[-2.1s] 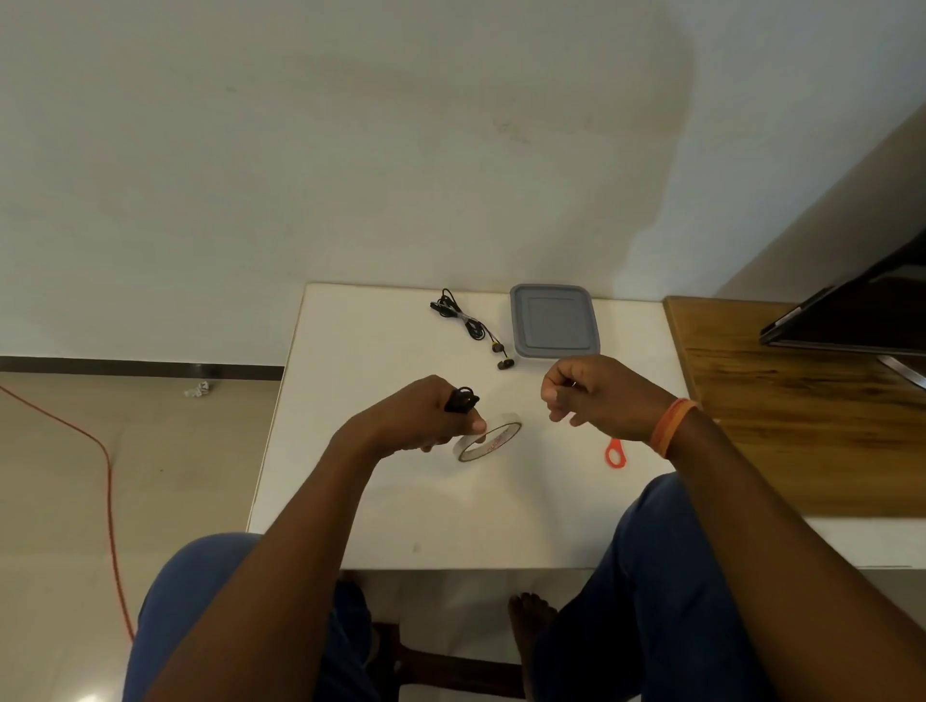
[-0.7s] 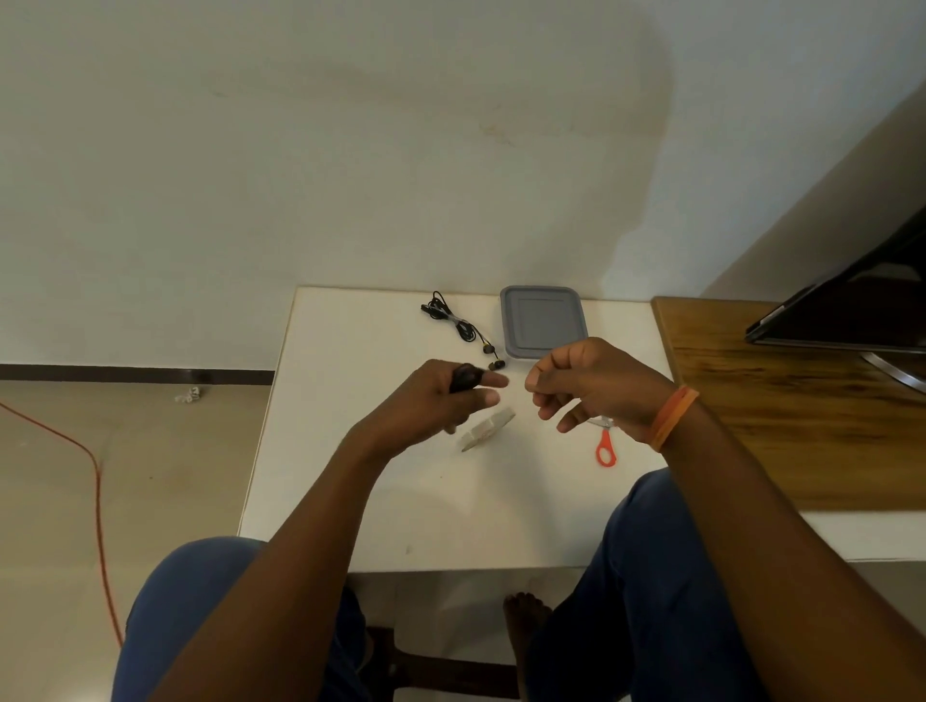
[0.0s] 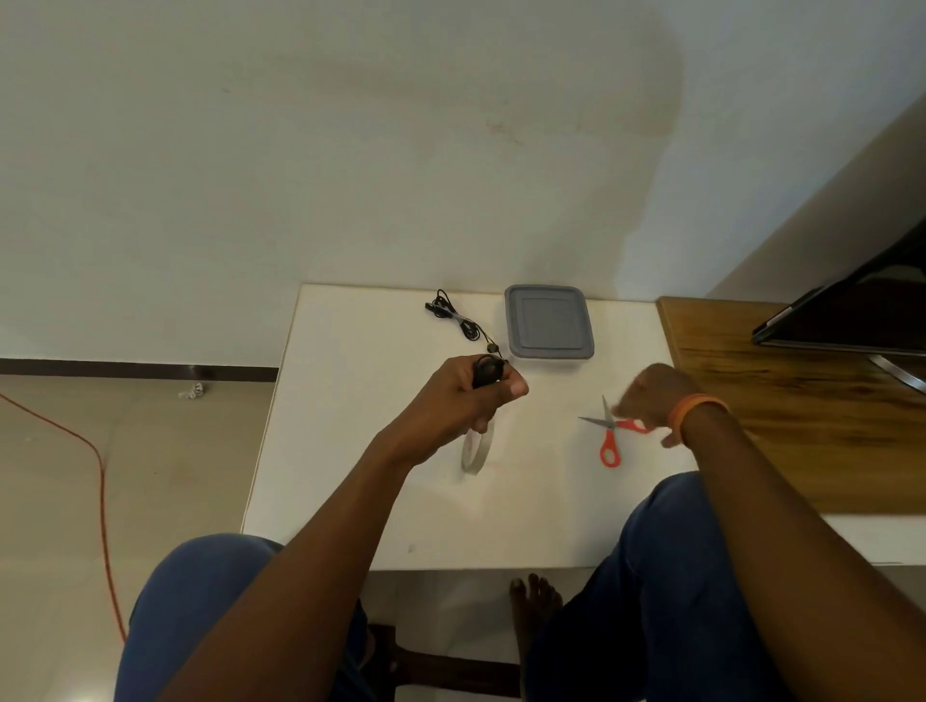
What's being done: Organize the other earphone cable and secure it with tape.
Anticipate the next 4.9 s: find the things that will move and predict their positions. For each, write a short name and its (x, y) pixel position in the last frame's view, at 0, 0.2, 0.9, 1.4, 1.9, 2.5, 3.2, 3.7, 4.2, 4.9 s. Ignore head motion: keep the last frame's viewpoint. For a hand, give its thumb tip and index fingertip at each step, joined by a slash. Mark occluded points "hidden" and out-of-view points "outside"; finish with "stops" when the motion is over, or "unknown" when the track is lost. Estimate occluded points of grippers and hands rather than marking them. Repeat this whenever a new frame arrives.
coiled black earphones: (486, 373) (474, 369) (426, 366) (412, 359) (412, 361) (434, 377) (448, 390) (450, 390) (440, 380) (432, 376)
roll of clear tape: (477, 446) (487, 430) (473, 396) (469, 387) (475, 390) (477, 413) (474, 441) (475, 441) (486, 422) (520, 387)
orange-handled scissors: (613, 431) (614, 432) (594, 430) (590, 421) (535, 392) (571, 371) (536, 447) (531, 446) (541, 435) (545, 400)
left hand: (519, 384)/(517, 394) (512, 376)/(512, 385) (461, 333)/(470, 340) (437, 322)/(447, 328) (446, 327)/(454, 336) (475, 359)/(479, 371) (491, 380)/(494, 390) (493, 381)/(496, 391) (480, 357)/(484, 369) (467, 350)/(474, 358)
right hand: (608, 402)/(628, 403) (617, 425)/(641, 413) (595, 422)/(616, 417) (586, 428)/(614, 432) (542, 409)/(537, 407) (561, 390)/(589, 389) (534, 478)/(565, 464) (531, 472)/(554, 466) (539, 460)/(558, 456) (535, 420)/(563, 413)

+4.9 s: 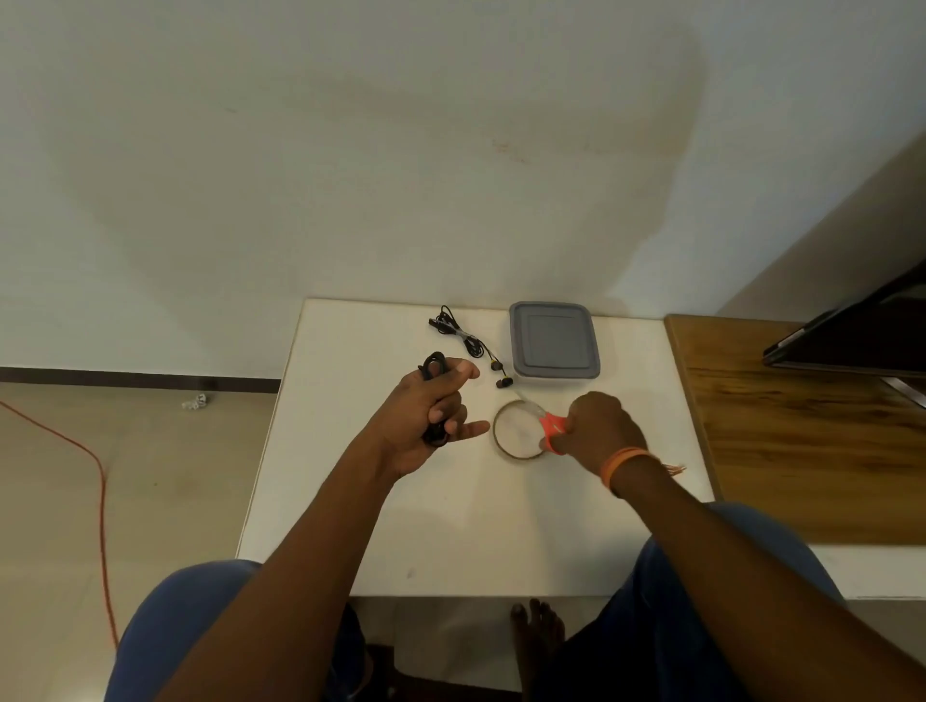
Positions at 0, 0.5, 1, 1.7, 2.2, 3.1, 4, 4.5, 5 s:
coiled black earphones: (434, 398) (442, 402) (447, 404) (452, 403) (447, 399) (443, 392) (451, 441) (441, 438) (456, 416)
orange-handled scissors: (550, 423) (587, 435) (581, 432) (583, 429) stops
left hand: (470, 372)/(478, 381) (478, 376)/(487, 385) (483, 379)/(491, 388) (494, 385)/(504, 391) (482, 365)/(495, 369) (479, 365)/(485, 369) (479, 370)/(466, 421) (463, 368)/(452, 414) (461, 398)/(485, 412)
right hand: (539, 442)/(568, 435) (568, 442)/(603, 452) (573, 453)/(591, 463) (522, 402)/(508, 364) (489, 392)/(494, 382) (501, 396)/(498, 373) (514, 389)/(493, 381) (514, 408)/(491, 402) (504, 418)/(490, 412)

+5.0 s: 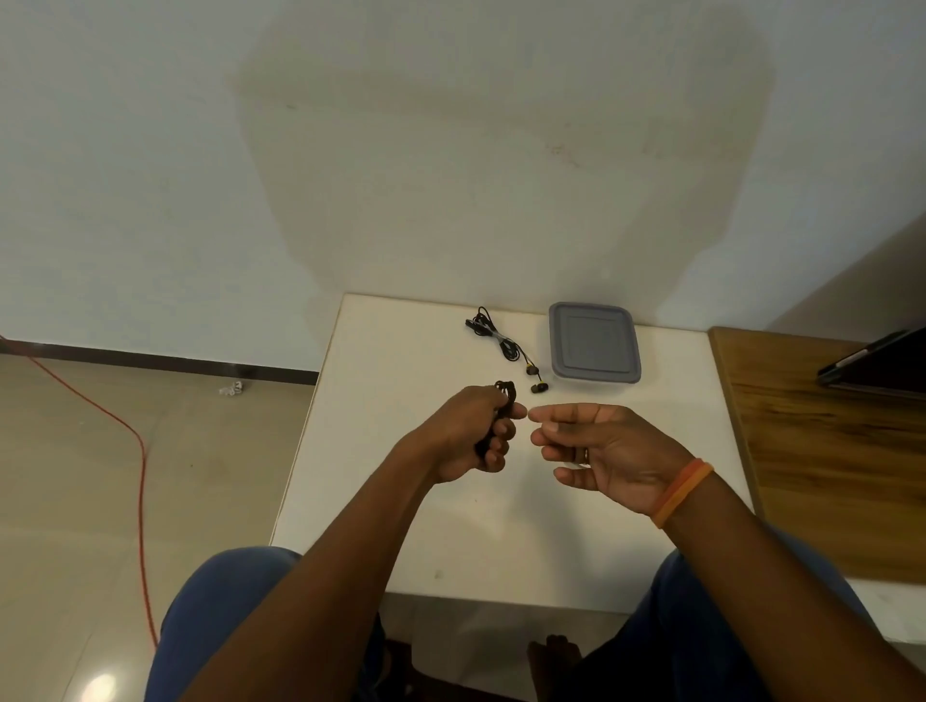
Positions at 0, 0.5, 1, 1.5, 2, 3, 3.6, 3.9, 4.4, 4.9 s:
coiled black earphones: (493, 420) (526, 407) (518, 395) (531, 401) (529, 401) (532, 400) (524, 428) (521, 447) (548, 409) (559, 412)
left hand: (499, 401)/(524, 417) (526, 397)/(545, 379) (519, 388)/(524, 413) (530, 384)/(546, 368) (523, 378)/(544, 363) (535, 398)/(546, 410) (538, 419)/(536, 434) (540, 438)/(537, 443) (550, 410)/(562, 395) (541, 431)/(541, 426)
right hand: (545, 424)/(530, 418) (533, 435)/(526, 426) (546, 434)/(537, 431) (532, 427)/(524, 423) (524, 421)/(510, 415) (559, 435)/(551, 363) (523, 484)/(521, 369) (536, 430)/(526, 400) (562, 416)/(568, 393) (554, 431)/(559, 394)

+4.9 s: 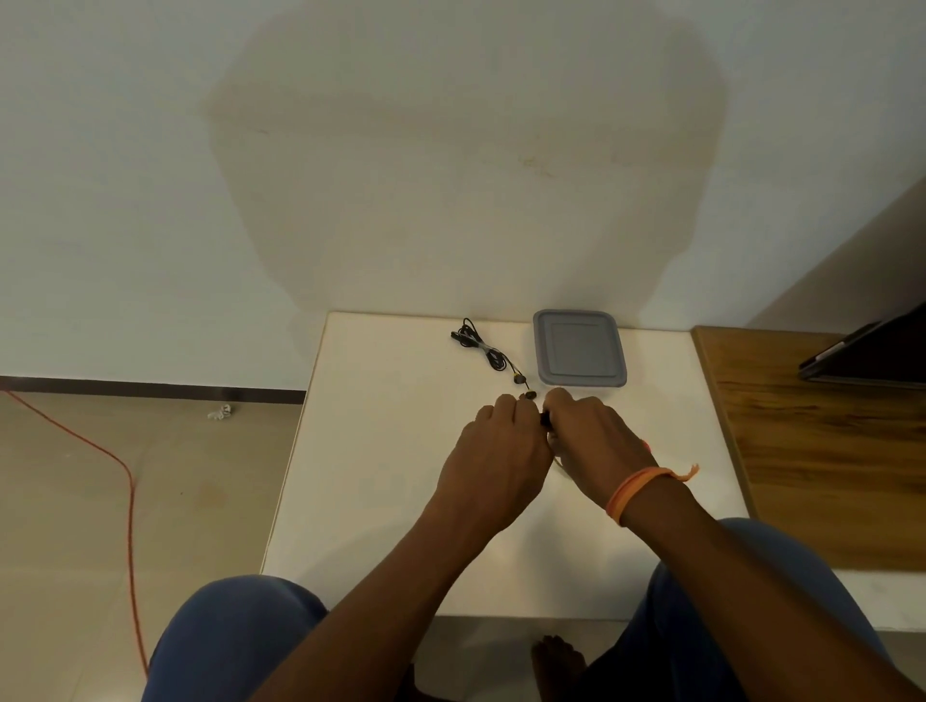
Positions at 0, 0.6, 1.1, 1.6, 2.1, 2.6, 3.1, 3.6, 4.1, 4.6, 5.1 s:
coiled black earphones: (546, 420) (549, 422) (540, 425) (512, 405) (514, 424) (510, 422) (507, 418) (504, 429) (492, 416) (489, 415) (483, 404)
left hand: (529, 440)/(529, 435) (553, 439)/(546, 399) (540, 428)/(546, 442) (502, 420)/(515, 439) (517, 432)/(525, 452) (516, 423)/(530, 445) (516, 426)/(519, 449) (517, 410)/(531, 441) (499, 411)/(509, 433) (491, 412)/(505, 434) (477, 409)/(486, 429)
right hand: (542, 440)/(545, 402) (565, 421)/(561, 418) (544, 438)/(546, 417) (554, 425)/(566, 369) (516, 427)/(524, 403) (527, 434)/(522, 402) (525, 441)/(514, 389) (530, 436)/(524, 383) (531, 433)/(533, 391) (534, 463)/(513, 427) (541, 421)/(549, 399)

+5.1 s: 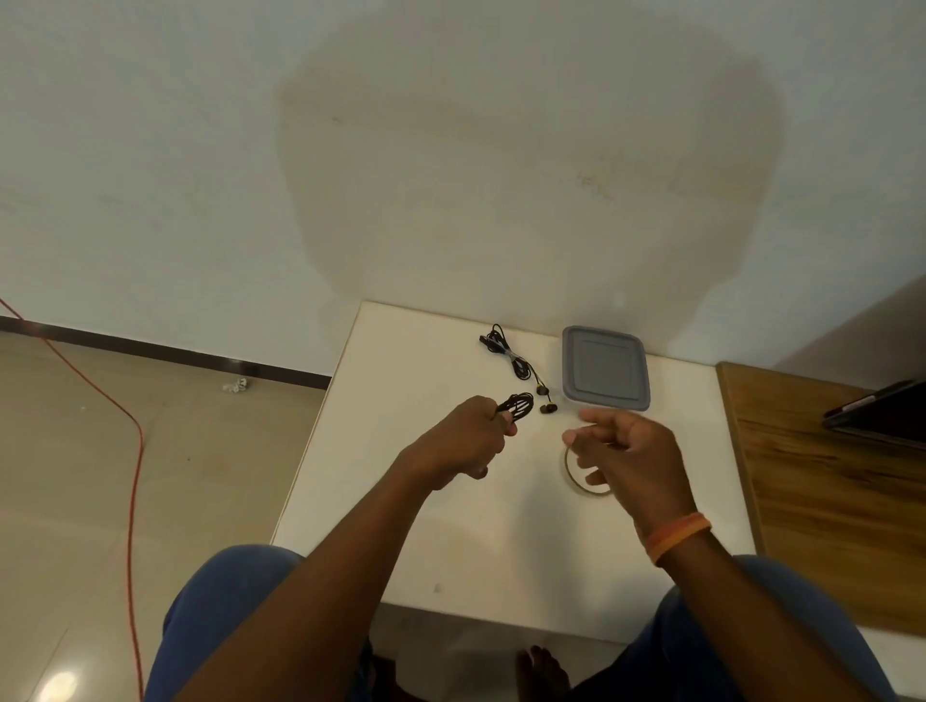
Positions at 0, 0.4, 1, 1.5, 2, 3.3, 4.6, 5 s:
coiled black earphones: (511, 410) (535, 431) (540, 439) (538, 432) (530, 433) (561, 408) (562, 414) (543, 428)
left hand: (505, 413)/(511, 434) (544, 442)/(538, 457) (536, 445)/(547, 462) (540, 444)/(550, 464) (535, 411)/(554, 451) (552, 400)/(541, 423) (551, 389)/(541, 413) (544, 405)/(537, 423)
right hand: (568, 434)/(578, 413) (543, 436)/(552, 419) (546, 452)/(544, 418) (546, 454)/(545, 399) (551, 442)/(554, 386) (550, 425)/(555, 384) (565, 414)/(569, 375) (559, 415)/(557, 415)

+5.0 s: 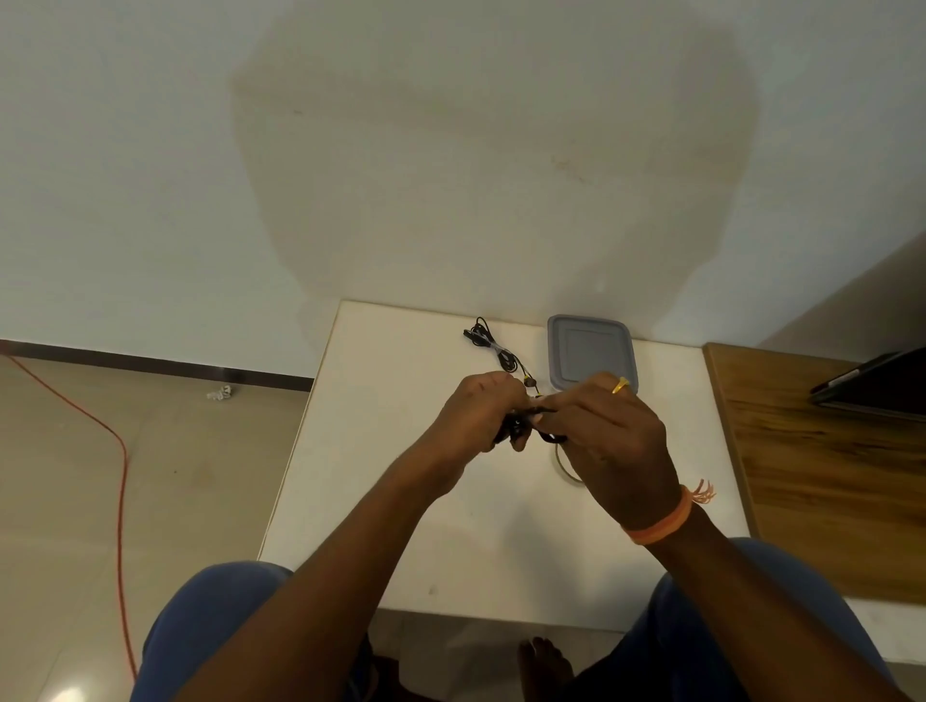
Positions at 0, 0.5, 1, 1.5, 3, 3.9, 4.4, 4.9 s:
coiled black earphones: (528, 424) (517, 454) (545, 415) (543, 400) (550, 415) (546, 411) (532, 406) (496, 415)
left hand: (528, 400)/(522, 419) (514, 444)/(514, 451) (538, 396)/(553, 398) (539, 400)/(544, 382) (533, 428)/(559, 411) (534, 413)/(558, 414) (519, 412)/(545, 419) (492, 423)/(500, 423)
right hand: (543, 410)/(542, 409) (528, 426)/(528, 427) (541, 416)/(544, 399) (548, 405)/(556, 384) (552, 421)/(551, 406) (546, 395)/(562, 410) (541, 403)/(534, 405) (500, 423)/(494, 412)

